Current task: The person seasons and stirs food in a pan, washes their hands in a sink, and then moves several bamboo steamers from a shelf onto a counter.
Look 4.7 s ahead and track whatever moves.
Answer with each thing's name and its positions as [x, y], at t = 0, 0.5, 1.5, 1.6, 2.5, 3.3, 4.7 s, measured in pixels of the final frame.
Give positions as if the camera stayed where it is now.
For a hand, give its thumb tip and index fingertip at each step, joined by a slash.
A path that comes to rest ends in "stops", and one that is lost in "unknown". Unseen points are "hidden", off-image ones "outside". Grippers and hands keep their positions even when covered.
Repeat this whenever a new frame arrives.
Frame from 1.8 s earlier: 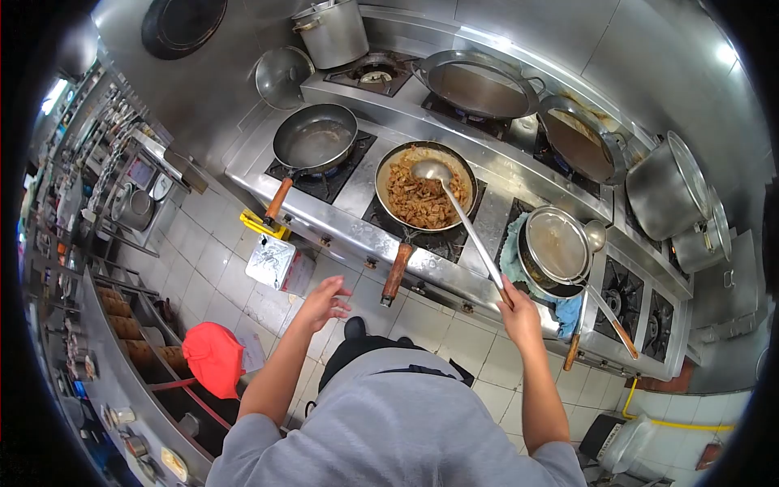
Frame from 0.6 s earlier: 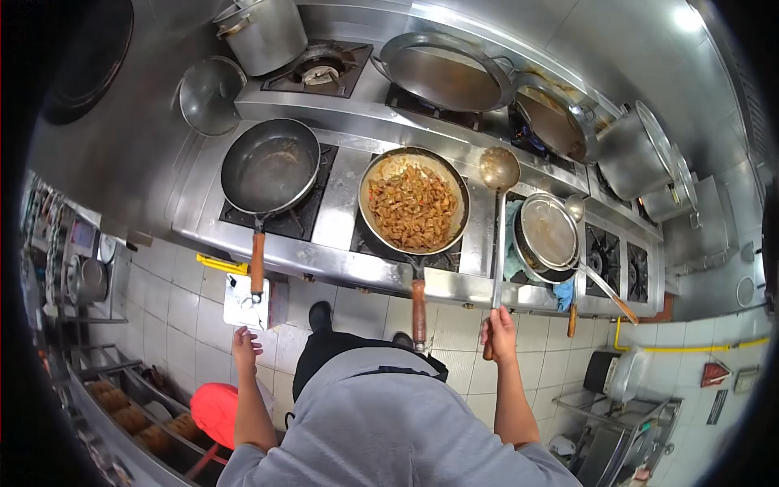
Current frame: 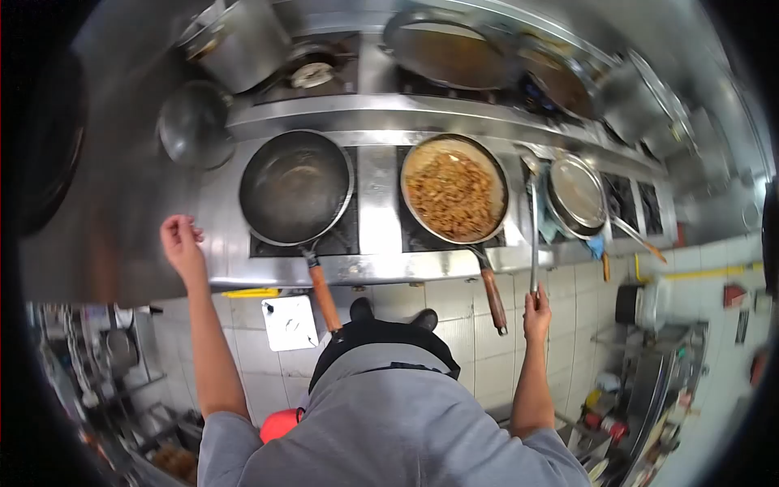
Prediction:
long steel ladle with wooden handle: [534, 231] [505, 245] [536, 220] [528, 221] [517, 219] stops
glass lid with black knob: [195, 124] [195, 124] [195, 124] [195, 124] [195, 124] [195, 124] [194, 145]
left hand: [182, 221]/[184, 218] [417, 295]/[426, 293] [480, 294]/[475, 292] [454, 306]/[450, 300] [300, 372]/[298, 369] [269, 358]/[268, 357] [205, 142]/[212, 129]
right hand: [531, 298]/[541, 286] [520, 328]/[528, 313] [542, 285]/[537, 281] [534, 278]/[532, 278] [477, 196]/[470, 191] [440, 215]/[438, 209] [528, 385]/[528, 381]

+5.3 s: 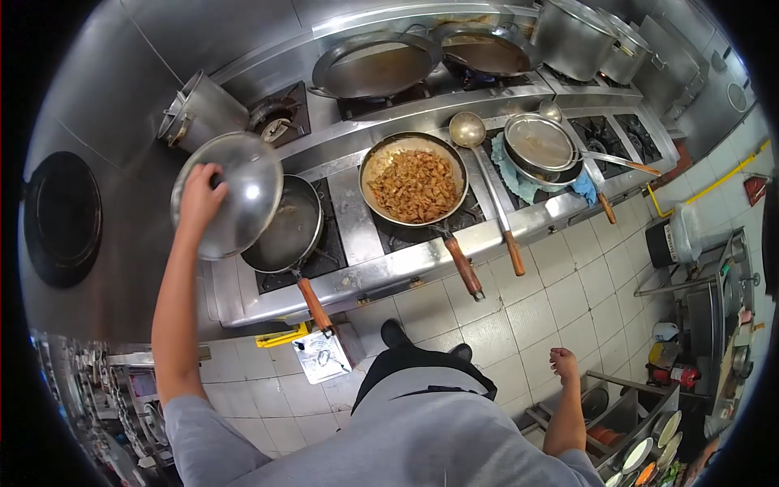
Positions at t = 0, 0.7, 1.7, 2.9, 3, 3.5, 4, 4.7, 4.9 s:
glass lid with black knob: [228, 195] [416, 173] stops
left hand: [221, 187]/[217, 173] [430, 161]/[421, 147] [465, 264]/[465, 269] [411, 290]/[414, 290] [415, 288]/[411, 289] [413, 280]/[408, 281] [408, 283]/[410, 280] stops
right hand: [553, 355]/[552, 352] [562, 442]/[559, 443] [558, 417]/[556, 419] [538, 450]/[537, 449] [544, 452]/[542, 452] [544, 467]/[543, 469] [546, 465]/[544, 465] stops

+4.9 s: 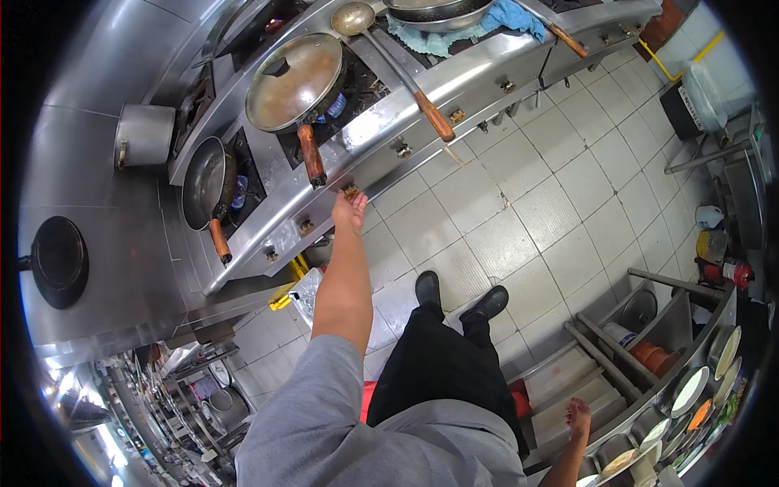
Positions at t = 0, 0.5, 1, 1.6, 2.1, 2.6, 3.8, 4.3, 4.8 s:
left hand: [341, 191]/[351, 189] [347, 188]/[353, 190] [347, 188]/[352, 189] [346, 194]/[348, 200] [459, 334]/[455, 322] [433, 301]/[426, 292] [419, 329]/[411, 322] [423, 322]/[415, 314] [423, 320]/[415, 313]
right hand: [573, 402]/[571, 401] [574, 400]/[572, 400] [574, 397]/[572, 397] [576, 393]/[574, 393] [571, 390]/[570, 388] [589, 368]/[588, 366] [606, 344]/[605, 345] stops

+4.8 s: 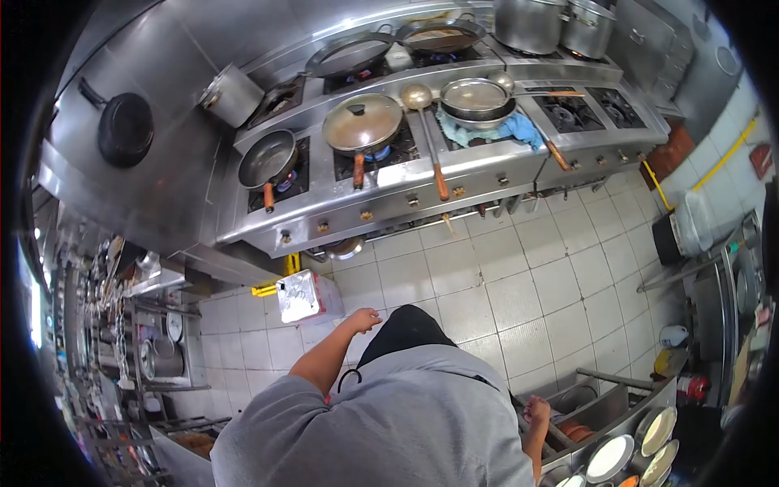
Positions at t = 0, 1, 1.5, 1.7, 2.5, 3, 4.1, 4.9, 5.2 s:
left hand: [382, 320]/[378, 316] [439, 300]/[435, 296] [509, 268]/[505, 270] [561, 242]/[557, 242] [654, 239]/[649, 240] [739, 209]/[738, 213] [745, 274]/[744, 275] [745, 274]/[744, 277] [749, 276]/[748, 280]
right hand: [533, 396]/[531, 399] [518, 431]/[514, 432] [581, 394]/[579, 396] [600, 384]/[598, 385] [737, 295]/[735, 295] [748, 290]/[749, 291] [745, 289]/[744, 286] [756, 273]/[753, 273] [767, 277]/[765, 280]

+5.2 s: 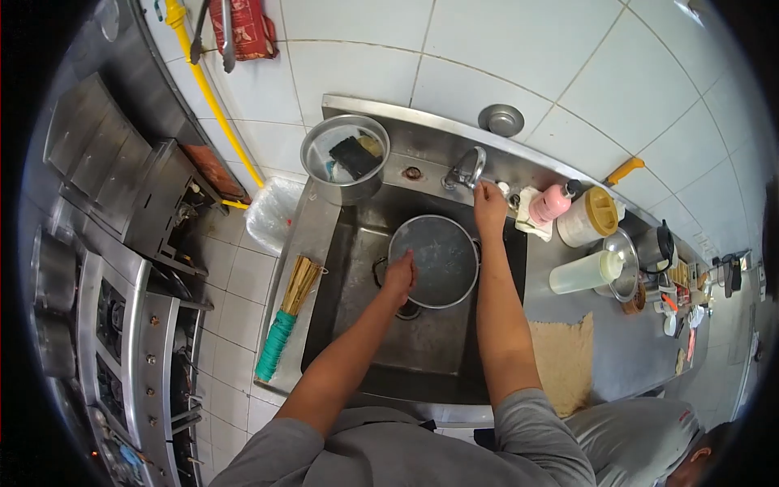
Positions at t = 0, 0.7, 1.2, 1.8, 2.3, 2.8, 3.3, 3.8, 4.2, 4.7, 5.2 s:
left hand: [410, 253]/[417, 263] [430, 232]/[436, 231] [476, 212]/[479, 204] [403, 268]/[406, 252] [187, 377]/[193, 372] [218, 470]/[218, 466] outside outside outside outside outside
right hand: [479, 185]/[482, 192] [445, 209]/[437, 212] [464, 206]/[466, 206] [397, 237]/[395, 222] [223, 462]/[183, 447] outside outside [192, 469]/[192, 466] outside outside outside

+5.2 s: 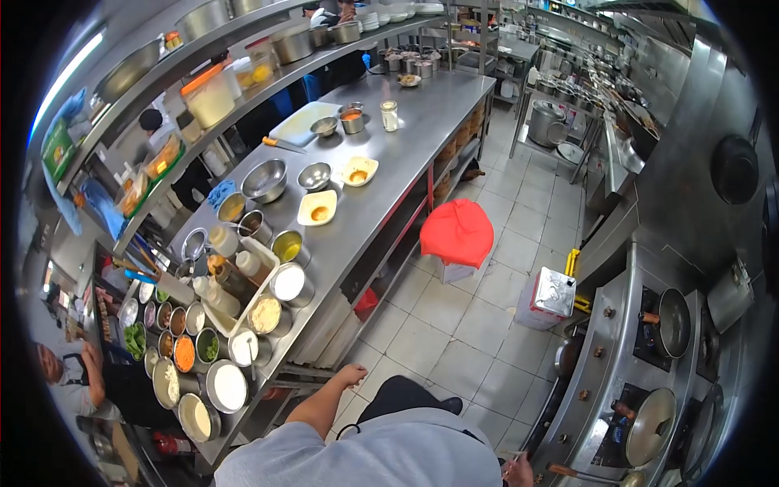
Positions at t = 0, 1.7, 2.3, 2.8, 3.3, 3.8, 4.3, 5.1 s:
long steel ladle with wooden handle: [596, 478] [596, 478] [596, 478] [606, 481] [639, 452] [604, 334] [535, 320] [492, 294]
left hand: [368, 373]/[367, 373] [412, 316]/[410, 316] [432, 323]/[428, 324] [538, 388]/[536, 388] [573, 480]/[575, 475] [528, 400]/[527, 396] [474, 369]/[464, 363] [448, 352]/[446, 351]
right hand: [523, 457]/[514, 463] [523, 444]/[520, 444] [527, 465]/[522, 464] [580, 465]/[575, 467] [548, 469]/[553, 467] [653, 380]/[671, 357] [600, 269]/[596, 271] [570, 275]/[558, 263]

